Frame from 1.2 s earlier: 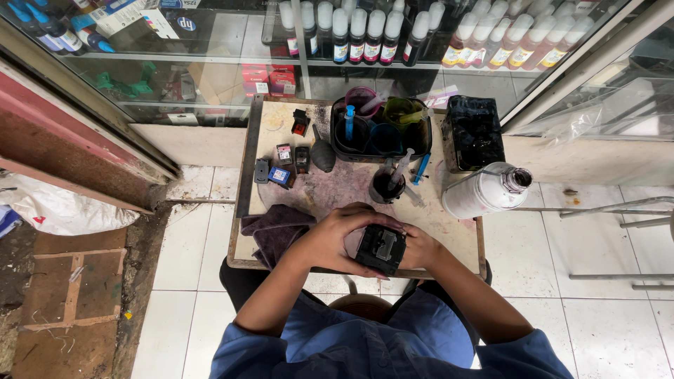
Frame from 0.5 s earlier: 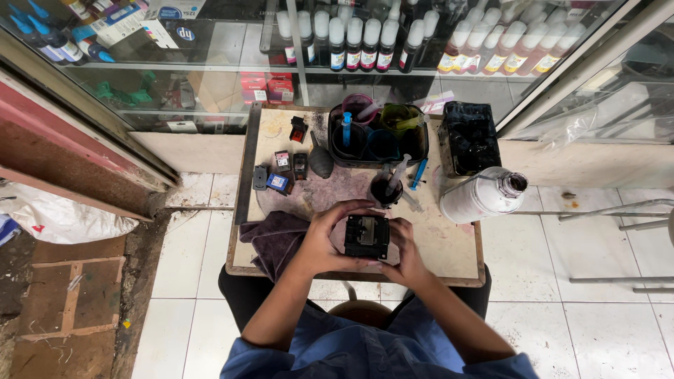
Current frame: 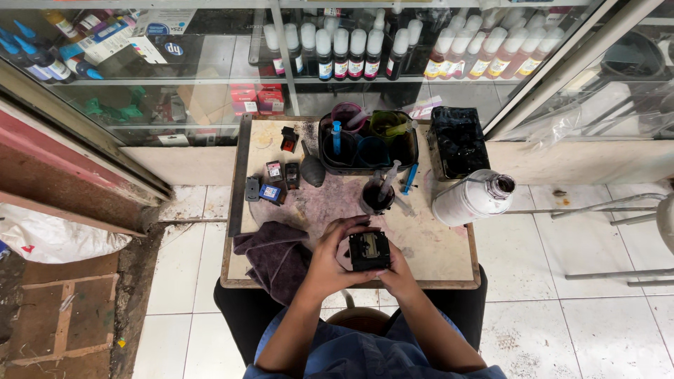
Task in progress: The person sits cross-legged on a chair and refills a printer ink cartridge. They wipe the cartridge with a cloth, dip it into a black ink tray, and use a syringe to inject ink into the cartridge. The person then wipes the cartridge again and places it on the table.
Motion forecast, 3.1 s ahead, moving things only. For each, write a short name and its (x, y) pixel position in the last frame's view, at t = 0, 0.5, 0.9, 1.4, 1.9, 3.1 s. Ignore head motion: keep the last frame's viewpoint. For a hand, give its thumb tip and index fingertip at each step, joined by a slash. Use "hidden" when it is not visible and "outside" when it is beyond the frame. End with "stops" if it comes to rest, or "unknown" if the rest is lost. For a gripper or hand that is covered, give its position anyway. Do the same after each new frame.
black ink cartridge (print head block): (370, 251) (374, 269) (377, 304) (373, 311) (373, 315) (317, 258)
left hand: (382, 271)/(366, 224) (384, 295)/(369, 230) (378, 332)/(379, 249) (373, 342)/(383, 259) (369, 345)/(386, 264) (335, 287)/(306, 214)
right hand: (378, 268)/(368, 241) (375, 277)/(373, 271) (381, 298)/(362, 267) (376, 310)/(362, 289) (379, 317)/(357, 291) (362, 238)/(362, 228)

